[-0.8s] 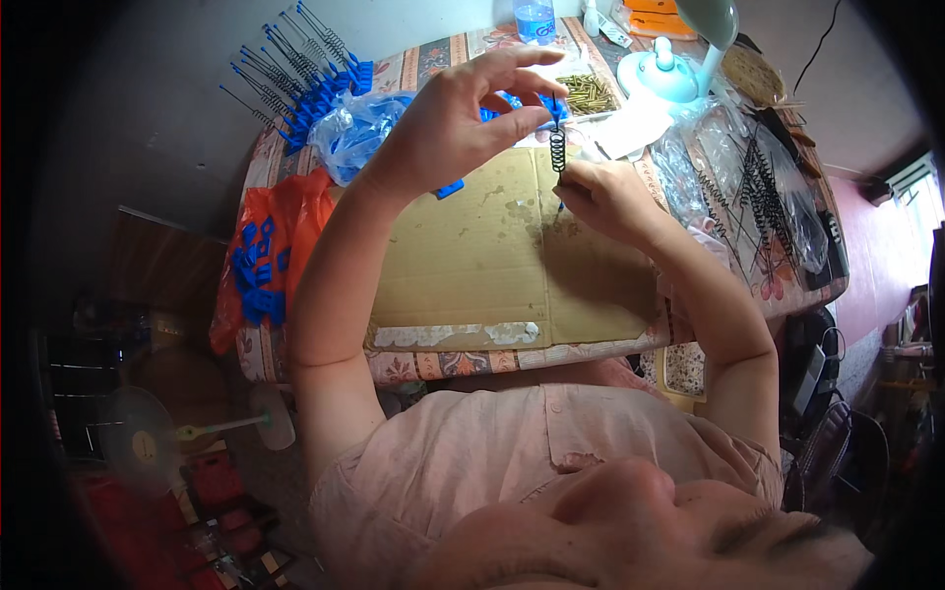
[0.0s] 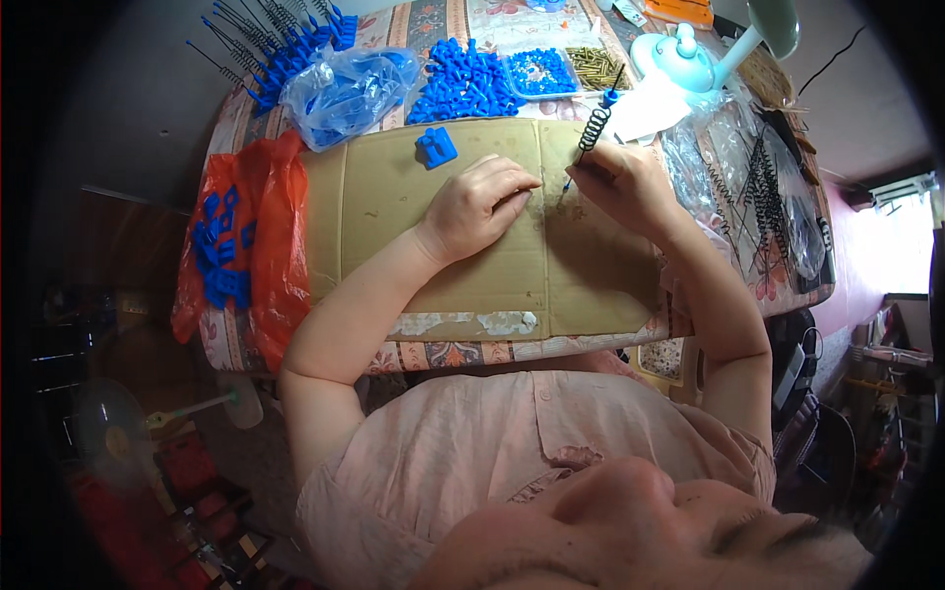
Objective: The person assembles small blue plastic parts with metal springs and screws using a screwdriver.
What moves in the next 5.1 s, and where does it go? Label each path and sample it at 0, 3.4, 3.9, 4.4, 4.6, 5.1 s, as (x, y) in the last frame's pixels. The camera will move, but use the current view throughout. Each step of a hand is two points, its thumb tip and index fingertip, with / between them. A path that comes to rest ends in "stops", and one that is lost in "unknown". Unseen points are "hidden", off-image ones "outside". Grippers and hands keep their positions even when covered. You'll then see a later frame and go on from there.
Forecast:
black spring on a rod with blue fittings: (592, 131) (575, 142) stops

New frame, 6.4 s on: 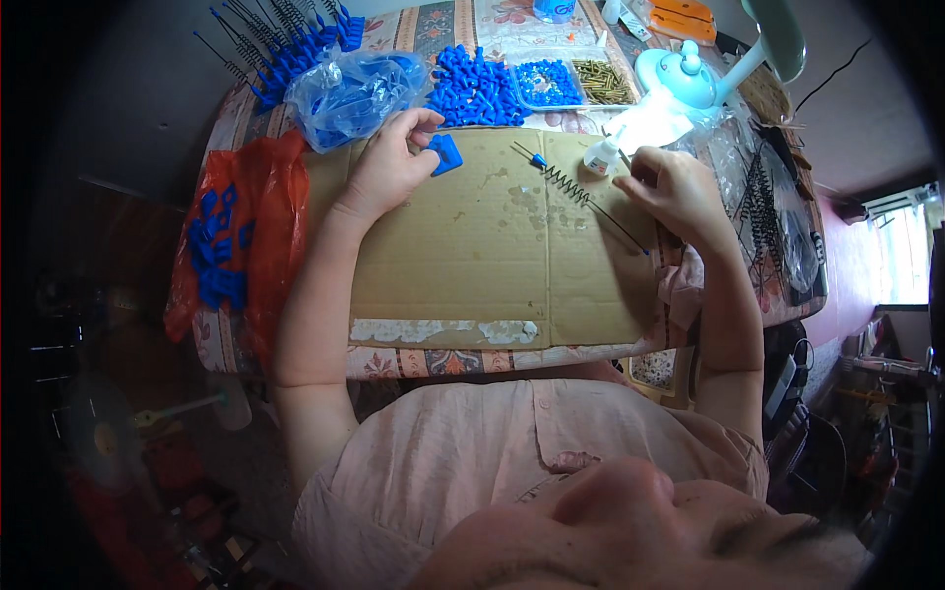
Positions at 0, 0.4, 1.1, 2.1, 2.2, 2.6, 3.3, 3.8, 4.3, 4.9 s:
square blue plastic base: (444, 153) (452, 157) (499, 175) (500, 175) (501, 175) (508, 178) stops
small white glue bottle: (601, 156) (605, 156) (607, 156) (599, 170) (600, 171) (582, 159) (570, 158) stops
left hand: (431, 153)/(439, 123) (456, 152)/(449, 146) (502, 173)/(492, 164) (502, 170)/(489, 165) (503, 172)/(490, 165) (505, 176)/(498, 165) stops
right hand: (619, 185)/(639, 180) (614, 170)/(625, 145) (605, 170)/(625, 164) (596, 187)/(596, 164) (598, 191)/(594, 162) (593, 181)/(584, 153) (589, 176)/(569, 144) (589, 182)/(566, 153) (587, 180)/(560, 152) (584, 177)/(559, 149)

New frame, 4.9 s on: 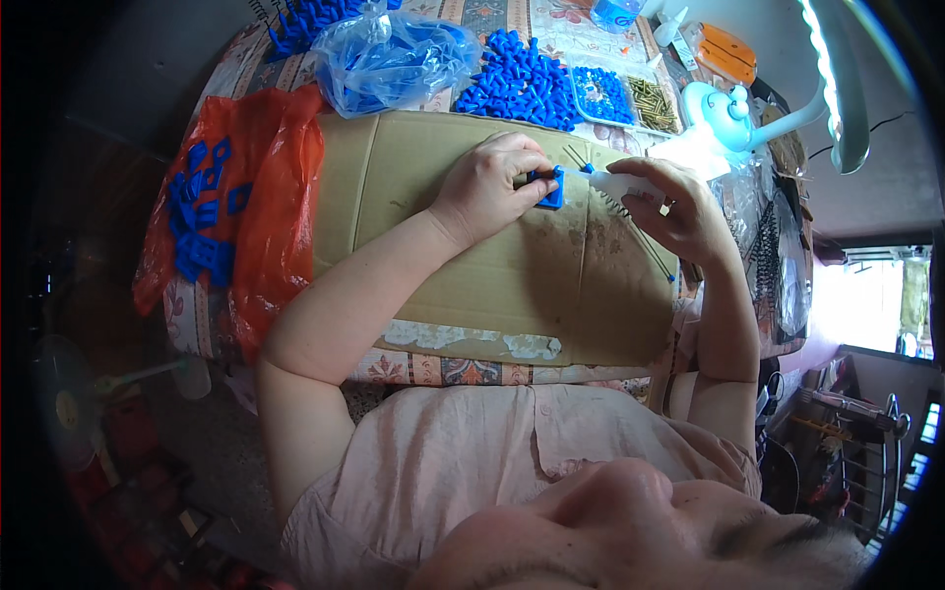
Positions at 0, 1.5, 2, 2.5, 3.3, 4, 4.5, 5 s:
small white glue bottle: (626, 186) (627, 185) (627, 184) (628, 184) (628, 183) (626, 184) (628, 183) (644, 169)
right hand: (631, 201)/(615, 168) (635, 202)/(618, 169) (636, 202)/(618, 171) (634, 204)/(619, 171) (635, 201)/(619, 171) (633, 202)/(615, 171) (637, 201)/(620, 169) (655, 182)/(637, 144)

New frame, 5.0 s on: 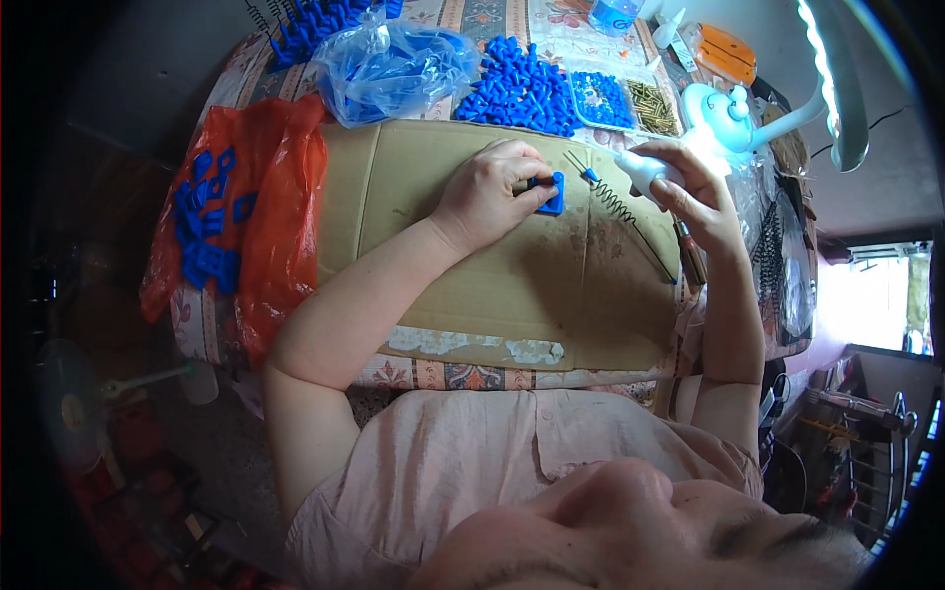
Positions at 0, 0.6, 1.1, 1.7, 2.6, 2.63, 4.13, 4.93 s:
black spring on a rod with blue fittings: (614, 204) (614, 204) (614, 204) (614, 204) (614, 204) (614, 204) (651, 274) (678, 261)
square blue plastic base: (551, 193) (561, 190) (561, 192) (555, 199) (553, 204) (554, 204) (543, 219) (543, 219)
small white glue bottle: (644, 173) (643, 181) (646, 186) (668, 172) (649, 178) (651, 179) (651, 193) (651, 193)
left hand: (549, 191)/(542, 179) (550, 192)/(547, 180) (550, 194)/(549, 182) (549, 194)/(542, 181) (546, 192)/(539, 181) (546, 191)/(539, 180) (600, 257)/(608, 252) (619, 270)/(626, 237)
right hand: (655, 186)/(636, 148) (648, 188)/(630, 155) (652, 188)/(633, 163) (681, 187)/(654, 143) (659, 190)/(676, 172) (665, 194)/(684, 178) (688, 289)/(674, 273) (626, 266)/(632, 255)

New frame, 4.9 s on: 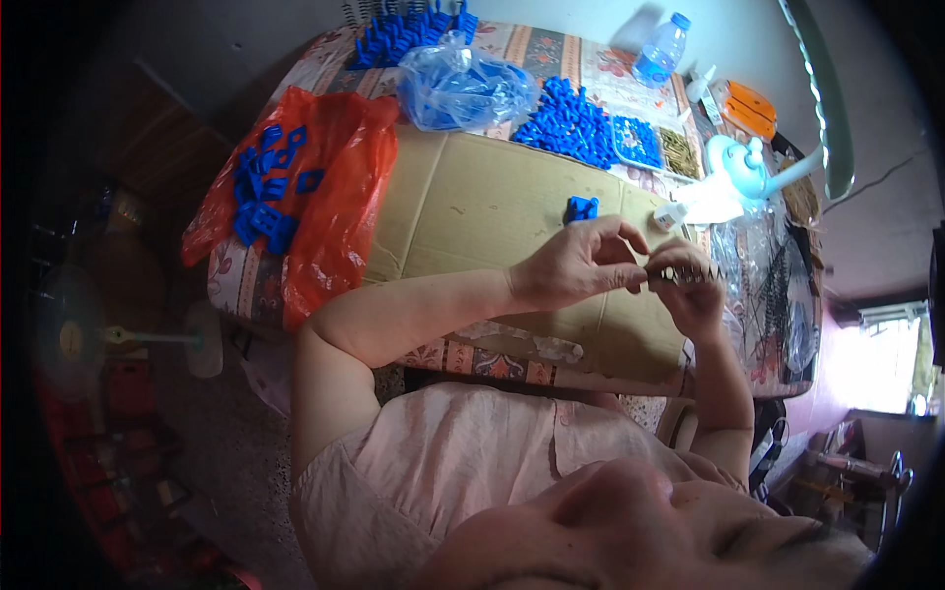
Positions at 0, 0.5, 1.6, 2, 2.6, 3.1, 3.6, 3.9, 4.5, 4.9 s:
black spring on a rod with blue fittings: (688, 274) (650, 177) (628, 173) (623, 174) (655, 159) (639, 179) (634, 180) (634, 181) (627, 175) (625, 174)
left hand: (638, 277)/(646, 252) (555, 183)/(574, 178) (573, 227)/(579, 206) stops
right hand: (644, 279)/(650, 268) (623, 198)/(625, 190) (608, 196)/(612, 186) (605, 196)/(610, 190) (626, 175)/(624, 169) (617, 198)/(615, 190) (612, 198)/(612, 191) (611, 198)/(610, 191) (608, 196)/(611, 189) (600, 199)/(615, 195)

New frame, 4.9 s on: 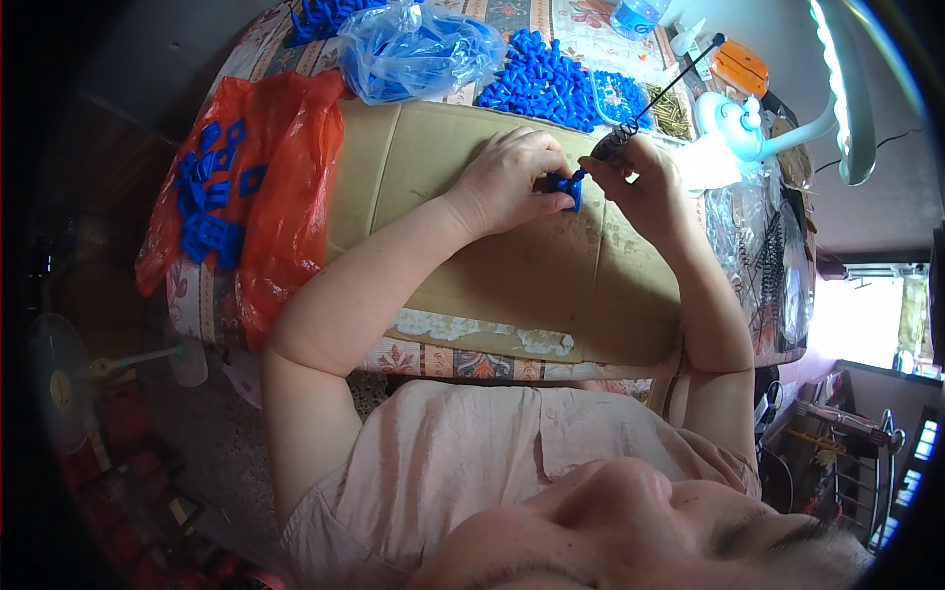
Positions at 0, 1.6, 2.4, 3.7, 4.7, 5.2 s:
black spring on a rod with blue fittings: (616, 140) (625, 142) (611, 142) (631, 157) (613, 147) (609, 148)

